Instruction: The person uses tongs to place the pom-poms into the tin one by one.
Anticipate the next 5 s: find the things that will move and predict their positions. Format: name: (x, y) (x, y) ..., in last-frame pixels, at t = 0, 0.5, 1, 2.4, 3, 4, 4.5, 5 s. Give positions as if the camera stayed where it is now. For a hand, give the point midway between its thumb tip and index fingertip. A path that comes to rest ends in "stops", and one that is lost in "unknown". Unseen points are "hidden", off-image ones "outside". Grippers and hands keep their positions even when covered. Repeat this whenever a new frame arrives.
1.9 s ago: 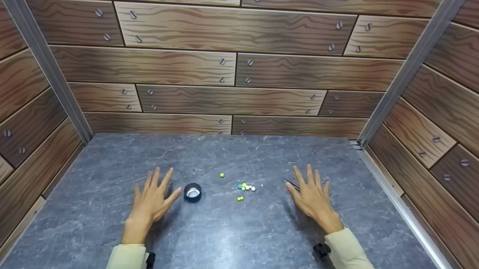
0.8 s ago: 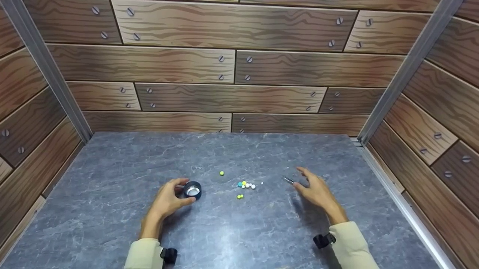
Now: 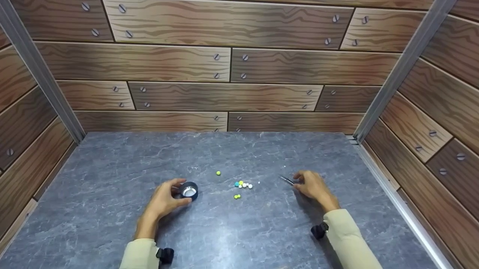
small metal tongs: (289, 181) (287, 180) (286, 180) (256, 187) (253, 191) (251, 193) stops
right hand: (299, 185) (296, 185) (295, 186) (267, 190) (261, 194) stops

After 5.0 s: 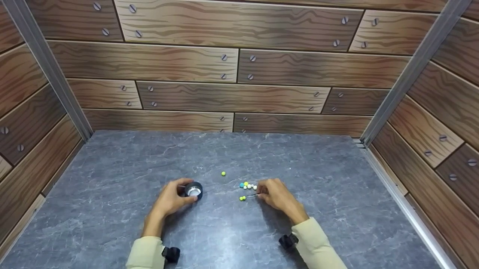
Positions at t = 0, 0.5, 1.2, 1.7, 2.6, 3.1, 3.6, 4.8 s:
small metal tongs: (254, 195) (254, 193) (255, 195) (256, 194) (258, 194) (257, 195) (257, 196) (236, 185)
yellow-green pom-pom: (241, 199) (240, 196) (241, 198) (243, 197) (245, 199) (245, 199) (245, 200) (222, 188)
right hand: (265, 197) (263, 195) (264, 197) (268, 195) (269, 196) (266, 198) (265, 198) (245, 187)

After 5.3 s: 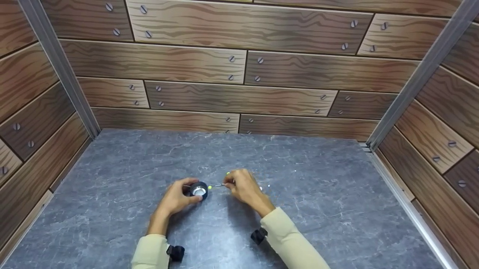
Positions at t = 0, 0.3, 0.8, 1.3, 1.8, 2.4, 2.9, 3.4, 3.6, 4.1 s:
small metal tongs: (222, 185) (219, 185) (214, 184) (216, 186) (221, 184) (238, 182) (257, 186) (265, 196) stops
yellow-green pom-pom: (210, 188) (207, 188) (202, 189) (204, 190) (194, 193) stops

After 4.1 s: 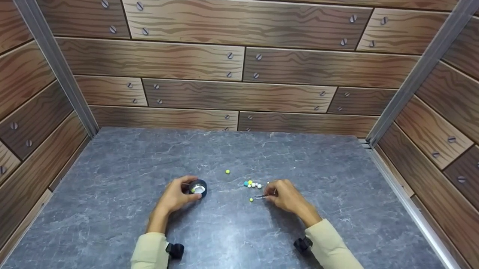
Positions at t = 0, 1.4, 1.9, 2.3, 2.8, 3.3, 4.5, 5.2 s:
small metal tongs: (265, 197) (258, 193) (254, 194) (249, 192) (239, 185) (226, 184) (213, 184) (226, 180)
yellow-green pom-pom: (251, 200) (246, 195) (242, 195) (237, 193) (227, 187) (214, 186) (195, 192) (195, 192)
right hand: (272, 199) (266, 196) (262, 195) (258, 194) (248, 188) (235, 186) (221, 186) (232, 182)

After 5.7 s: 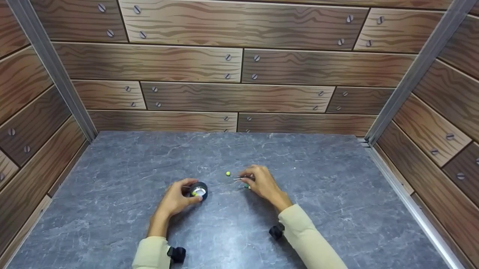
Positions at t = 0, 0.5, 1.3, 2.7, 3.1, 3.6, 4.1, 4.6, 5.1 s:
small metal tongs: (243, 178) (245, 174) (240, 171) (243, 173) (242, 172) (232, 173) (222, 177) (216, 180) (215, 182)
yellow-green pom-pom: (228, 173) (228, 173) (228, 173) (231, 175) (231, 175) (220, 175) (210, 181) (204, 184) (203, 187)
right hand: (248, 180) (251, 176) (245, 174) (250, 175) (251, 173) (241, 174) (229, 179) (224, 181) (222, 183)

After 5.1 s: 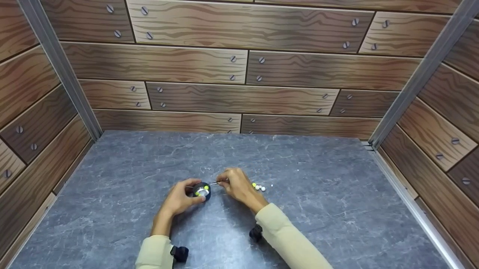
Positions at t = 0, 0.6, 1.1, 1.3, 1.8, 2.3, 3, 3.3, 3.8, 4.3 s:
small metal tongs: (218, 182) (219, 183) (222, 183) (227, 181) (242, 181) (254, 182) (260, 181) (264, 181) stops
right hand: (225, 184) (227, 186) (230, 185) (234, 183) (248, 183) (259, 184) (266, 185) (268, 185) stops

